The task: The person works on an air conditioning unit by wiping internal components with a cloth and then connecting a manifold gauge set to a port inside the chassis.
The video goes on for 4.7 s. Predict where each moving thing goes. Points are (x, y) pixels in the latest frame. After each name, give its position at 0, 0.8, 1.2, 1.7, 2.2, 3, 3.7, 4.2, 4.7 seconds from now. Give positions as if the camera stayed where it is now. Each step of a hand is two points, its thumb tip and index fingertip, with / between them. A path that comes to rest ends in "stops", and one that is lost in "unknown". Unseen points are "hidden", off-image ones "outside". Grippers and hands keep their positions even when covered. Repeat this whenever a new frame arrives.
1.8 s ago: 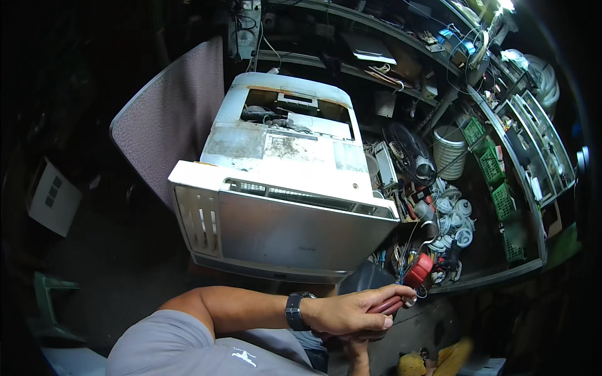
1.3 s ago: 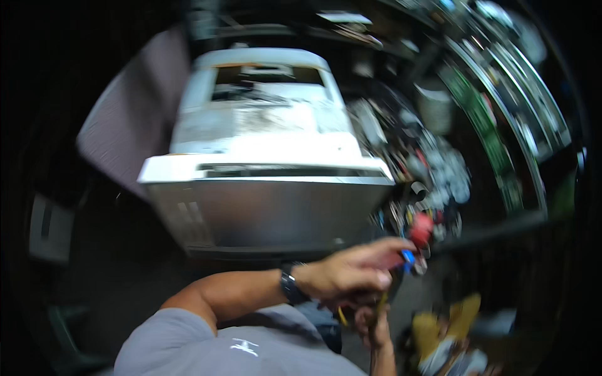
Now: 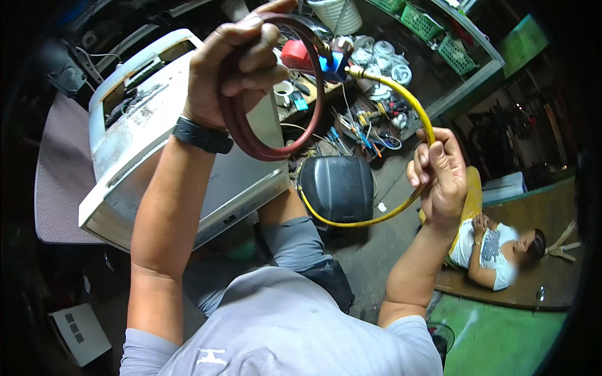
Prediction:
red manifold gauge with red and yellow hoses: (325, 66) (396, 119) (390, 130) (421, 76) outside (243, 32) (245, 46) (251, 54) (246, 54)
left hand: (253, 21)/(299, 6) (210, 62)/(223, 37) (124, 114)/(119, 117) (121, 112)/(121, 118) (120, 111)/(118, 112) (125, 114)/(124, 113) (125, 114)/(124, 112) (130, 98)/(128, 95) (135, 92)/(134, 96)
right hand: (440, 143)/(423, 132) (414, 138)/(388, 116) (406, 143)/(391, 138) (428, 86)/(415, 65) outside (260, 31)/(247, 48) (259, 45)/(237, 50) (256, 61)/(246, 66) (246, 68)/(245, 77)

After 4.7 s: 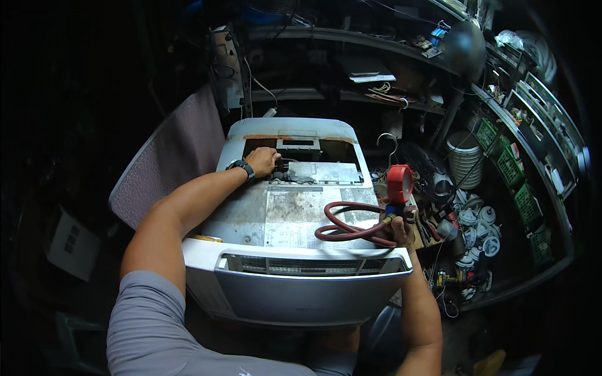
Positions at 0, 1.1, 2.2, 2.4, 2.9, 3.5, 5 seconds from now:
red manifold gauge with red and yellow hoses: (397, 203) (383, 196) (365, 196) (367, 195) (368, 195) (364, 192) (387, 192)
left hand: (279, 156)/(275, 158) (280, 159)/(275, 157) (281, 159)/(276, 161) (281, 155)/(275, 157) (280, 158)/(274, 159) (280, 153)/(273, 156) (261, 219)/(266, 206)
right hand: (393, 219)/(384, 221) (363, 221)/(383, 190) (359, 221)/(371, 194) (359, 220)/(372, 194) (359, 220)/(372, 194) (360, 218)/(373, 191) (384, 206)/(385, 197)

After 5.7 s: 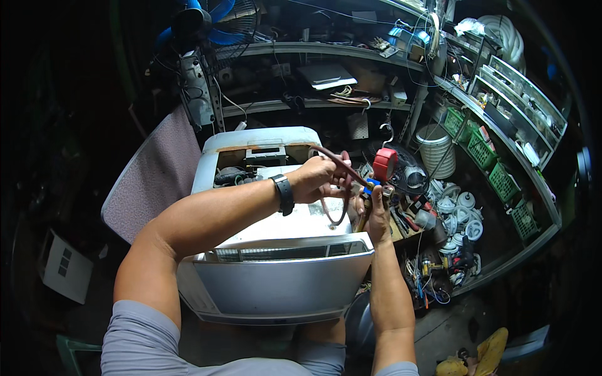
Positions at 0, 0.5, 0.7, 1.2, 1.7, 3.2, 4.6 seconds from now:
red manifold gauge with red and yellow hoses: (378, 180) (407, 172) (394, 176) (411, 195) (418, 200) (343, 188) (339, 187)
left hand: (350, 161)/(350, 168) (247, 117)/(249, 120) (195, 109)/(198, 107) (114, 113)/(131, 114) (122, 135)/(136, 129) (190, 188)/(190, 173) (242, 169)/(239, 168)
right hand: (381, 186)/(362, 190) (396, 175)/(395, 178) (385, 181)/(385, 189) (406, 194)/(401, 199) (418, 195)/(412, 194) (331, 201)/(346, 184) (328, 199)/(344, 182)

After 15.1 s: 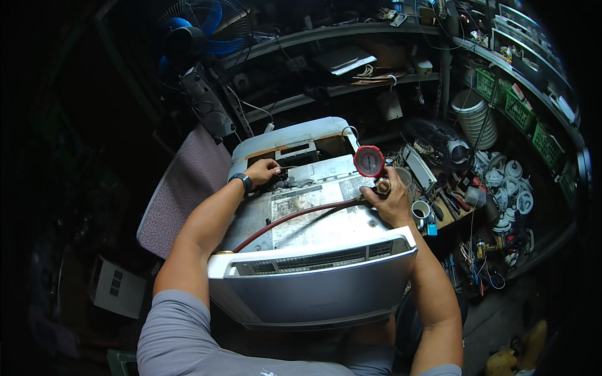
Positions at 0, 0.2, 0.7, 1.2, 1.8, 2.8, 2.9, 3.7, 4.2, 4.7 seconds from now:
red manifold gauge with red and yellow hoses: (373, 175) (375, 176) (374, 176) (376, 175) (414, 181) (372, 180) (369, 180) (347, 183) (343, 189) (342, 189)
left hand: (281, 170)/(279, 172) (281, 172)/(281, 171) (278, 169)/(277, 170) (273, 169)/(272, 167) (235, 201)/(233, 191) (366, 214)/(354, 195) (365, 212)/(352, 196) (353, 202)/(341, 202) (348, 209)/(332, 204) (342, 210)/(328, 202)
right hand: (364, 190)/(380, 172) (365, 190)/(381, 172) (365, 190)/(381, 172) (365, 188)/(382, 172) (402, 196)/(413, 172) (375, 185)/(376, 168) (374, 185)/(373, 170) (346, 210)/(345, 199) (350, 213)/(355, 189) (348, 215)/(352, 187)

